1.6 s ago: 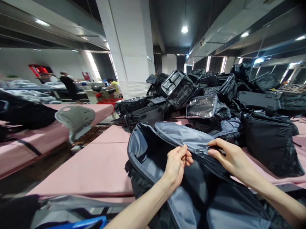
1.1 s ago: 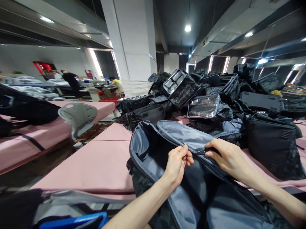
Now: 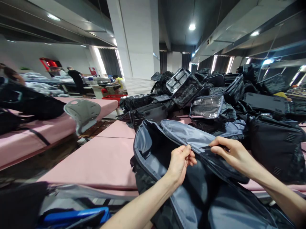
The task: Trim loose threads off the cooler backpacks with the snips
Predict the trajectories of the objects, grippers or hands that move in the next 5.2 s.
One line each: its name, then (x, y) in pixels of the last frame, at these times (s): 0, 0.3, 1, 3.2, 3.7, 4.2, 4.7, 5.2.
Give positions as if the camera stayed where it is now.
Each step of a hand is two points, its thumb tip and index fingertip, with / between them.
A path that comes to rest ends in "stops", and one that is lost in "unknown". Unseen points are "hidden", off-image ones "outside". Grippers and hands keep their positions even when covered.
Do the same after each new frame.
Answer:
camouflage cooler backpack: (198, 177) (199, 178) (191, 179) (183, 168) (186, 176) (177, 182) (179, 170) (178, 166)
black thread snips: (210, 148) (209, 144) (197, 173) (215, 121) (187, 128) (149, 173) (231, 177) (197, 162)
left hand: (194, 144)/(192, 154) (194, 145)/(193, 154) (182, 145)/(182, 144) unknown
right hand: (210, 147)/(210, 150) (203, 150)/(200, 142) (203, 158)/(197, 164) (218, 124)/(215, 123) (184, 128)/(188, 131) (157, 165)/(141, 166) (226, 174)/(223, 182) (203, 151)/(195, 144)

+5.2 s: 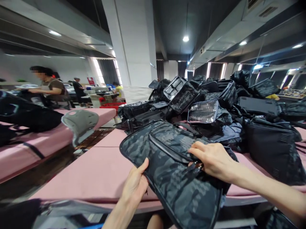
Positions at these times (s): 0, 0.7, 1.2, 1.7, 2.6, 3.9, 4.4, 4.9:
camouflage cooler backpack: (177, 172) (180, 179) (179, 171) (184, 169) (184, 166) (181, 165) (185, 159) (168, 171)
black thread snips: (195, 166) (224, 128) (224, 125) (226, 124) (192, 115) (154, 125) (180, 107) (208, 117)
left hand: (149, 160)/(150, 152) (184, 176)/(187, 173) (175, 153)/(178, 143) (171, 122)/(172, 122) (163, 124)/(164, 127) (202, 212)/(204, 198) (145, 170)/(155, 164) (136, 124)/(137, 119)
right hand: (200, 156)/(192, 149) (213, 129)/(216, 132) (213, 127)/(214, 129) (216, 126)/(217, 128) (191, 123)/(194, 115) (154, 129)/(154, 122) (178, 110)/(181, 109) (202, 119)/(205, 124)

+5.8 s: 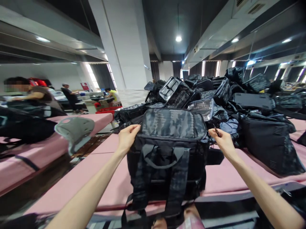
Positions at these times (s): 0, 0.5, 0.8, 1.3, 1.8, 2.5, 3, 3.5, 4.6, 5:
camouflage cooler backpack: (168, 159) (163, 158) (163, 157) (166, 156) (169, 156) (166, 157) (166, 160) (166, 158) (160, 158) (159, 158)
black thread snips: (217, 132) (212, 135) (215, 133) (217, 134) (194, 155) (178, 154) (179, 157) (180, 146) (152, 158) (152, 156)
left hand: (138, 126)/(139, 126) (136, 130)/(133, 130) (133, 130)/(130, 130) (130, 129)/(129, 127) (175, 158)/(176, 157) (170, 160)/(169, 157) (174, 159)/(170, 156) (145, 170)/(140, 169) (147, 164)/(148, 161) (147, 166)/(150, 161)
right hand: (208, 132)/(208, 136) (211, 134)/(209, 134) (211, 134)/(210, 137) (216, 136)/(217, 134) (190, 158)/(190, 152) (181, 155)/(179, 153) (182, 158)/(181, 155) (180, 150)/(181, 145) (155, 157)/(154, 154) (157, 155)/(157, 154)

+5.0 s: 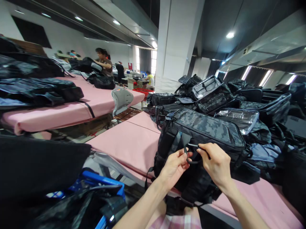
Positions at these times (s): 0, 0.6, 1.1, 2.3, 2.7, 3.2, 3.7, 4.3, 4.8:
camouflage cooler backpack: (200, 153) (201, 154) (198, 152) (199, 154) (199, 153) (202, 153) (199, 151) (193, 164) (196, 166)
black thread snips: (194, 147) (196, 147) (236, 155) (196, 152) (205, 150) (195, 154) (241, 177) (222, 152) (214, 225)
left hand: (189, 154)/(188, 151) (192, 153)/(188, 154) (164, 154)/(165, 156) (196, 155)/(192, 163) (188, 155)/(185, 153) (194, 159)/(196, 156) (163, 147)/(162, 155) (174, 142)/(169, 148) (166, 199)/(166, 196)
right hand: (199, 149)/(199, 147) (199, 150)/(197, 147) (235, 158)/(236, 154) (202, 153)/(201, 150) (206, 153)/(206, 149) (201, 152)/(199, 151) (233, 173)/(230, 170) (219, 151)/(220, 150) (217, 215)/(213, 211)

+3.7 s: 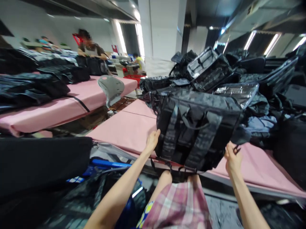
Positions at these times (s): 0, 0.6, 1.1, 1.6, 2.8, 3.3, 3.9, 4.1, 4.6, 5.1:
camouflage cooler backpack: (196, 130) (191, 143) (193, 144) (193, 147) (193, 147) (194, 147) (193, 147) (192, 147) (195, 150) (193, 150)
black thread snips: (236, 149) (220, 130) (210, 189) (203, 179) (198, 181) (198, 183) (200, 186) (198, 185) (208, 188) (196, 210)
left hand: (159, 131)/(160, 138) (171, 125)/(167, 131) (166, 174)/(166, 172) unknown
right hand: (229, 147)/(226, 144) (216, 129)/(217, 128) (213, 181)/(209, 179) (194, 175)/(196, 183) (193, 181)/(193, 185) (201, 189)/(200, 185) (202, 189)/(199, 185) (202, 189)/(199, 186) (209, 191)/(205, 190) (192, 210)/(189, 206)

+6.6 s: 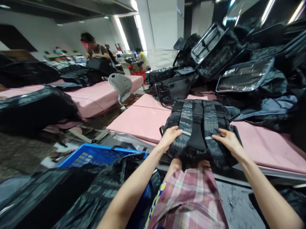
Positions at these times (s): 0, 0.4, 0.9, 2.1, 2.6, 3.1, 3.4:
camouflage cooler backpack: (201, 132) (204, 146) (194, 153) (196, 155) (201, 158) (193, 153) (201, 157)
black thread snips: (218, 134) (233, 162) (248, 183) (191, 132) (243, 156) (239, 137) (221, 131)
left hand: (183, 132)/(183, 131) (200, 160)/(204, 148) (181, 113)/(177, 117) (167, 115)/(167, 115) unknown
right hand: (214, 135)/(217, 131) (226, 169)/(219, 160) (235, 174)/(228, 170) (195, 133)/(194, 132) (234, 147)/(236, 145) (238, 128)/(232, 132) (225, 126)/(218, 122)

